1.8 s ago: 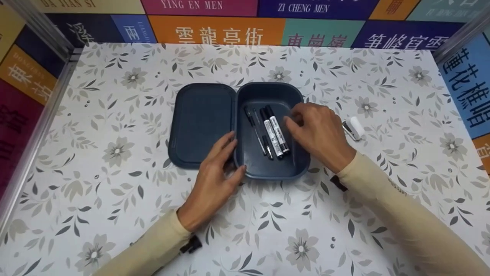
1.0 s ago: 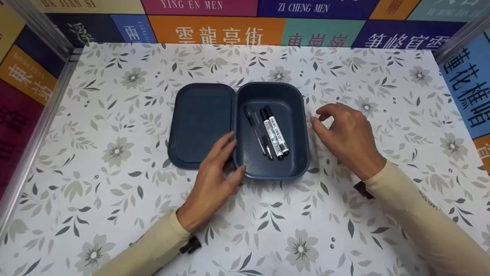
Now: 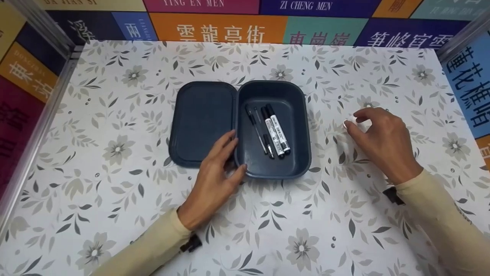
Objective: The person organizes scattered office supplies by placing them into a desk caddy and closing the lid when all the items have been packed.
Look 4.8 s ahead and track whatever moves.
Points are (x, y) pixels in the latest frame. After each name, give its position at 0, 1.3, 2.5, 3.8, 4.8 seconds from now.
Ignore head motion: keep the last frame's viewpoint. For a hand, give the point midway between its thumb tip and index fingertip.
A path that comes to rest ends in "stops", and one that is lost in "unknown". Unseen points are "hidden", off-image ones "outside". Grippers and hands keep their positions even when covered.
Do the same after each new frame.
small white stapler: (357, 124) (354, 124) (352, 124) (322, 122) (288, 131)
right hand: (355, 117) (360, 124) (357, 124) (329, 122) (294, 132)

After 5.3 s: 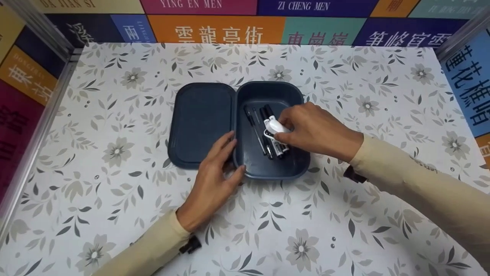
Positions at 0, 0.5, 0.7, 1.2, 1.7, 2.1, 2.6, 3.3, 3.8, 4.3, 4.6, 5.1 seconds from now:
small white stapler: (275, 128) (258, 134) (254, 138) (255, 146) stops
left hand: (245, 149) (245, 149) (245, 149) (245, 149) (245, 149) (245, 149) (245, 150) (243, 144) (234, 147) (214, 148) (205, 145) (190, 144)
right hand: (282, 130) (267, 137) (264, 142) (259, 134) (279, 126) (289, 125) (293, 132) (276, 151) (246, 176) (230, 180) (228, 176) (224, 167)

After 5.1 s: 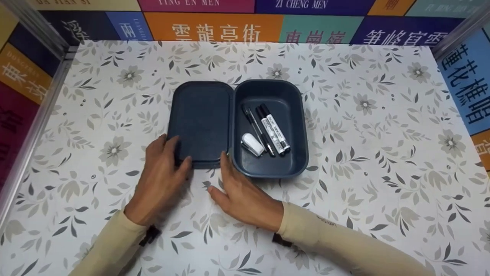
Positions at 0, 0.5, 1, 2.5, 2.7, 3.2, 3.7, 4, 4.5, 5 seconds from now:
dark blue plastic lid: (200, 123) (200, 124) (196, 128) (182, 134) (186, 132) (209, 128) (231, 127) (242, 126) (261, 125) (274, 122)
left hand: (188, 143) (183, 143) (171, 145) (148, 154) (152, 154) (174, 151) (197, 148) (208, 147) (226, 145) (241, 141)
right hand: (222, 165) (221, 166) (219, 168) (221, 160) (228, 158) (253, 156) (275, 155) (285, 155) (303, 155) (315, 154)

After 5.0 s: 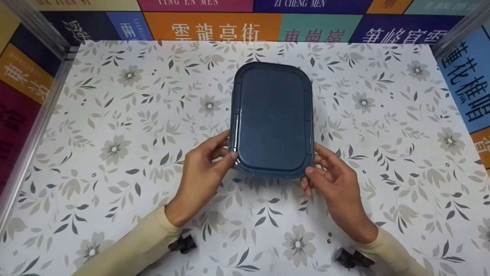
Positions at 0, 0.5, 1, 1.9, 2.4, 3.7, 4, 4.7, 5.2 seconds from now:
dark blue plastic lid: (272, 120) (280, 120) (285, 117) (286, 111) (282, 99) (272, 105) (267, 111) (273, 118) (271, 118)
left hand: (239, 140) (243, 138) (252, 137) (290, 122) (294, 109) (260, 101) (251, 105) (247, 112) (241, 112)
right hand: (313, 152) (321, 149) (325, 146) (323, 139) (306, 140) (281, 137) (305, 122) (315, 117) (311, 117)

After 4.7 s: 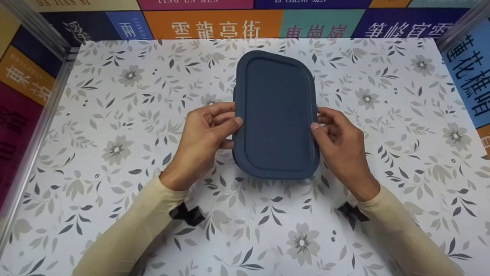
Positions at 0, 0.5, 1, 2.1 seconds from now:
left hand: (249, 110) (242, 110) (242, 122) (243, 121)
right hand: (318, 114) (314, 114) (311, 117) (306, 118)

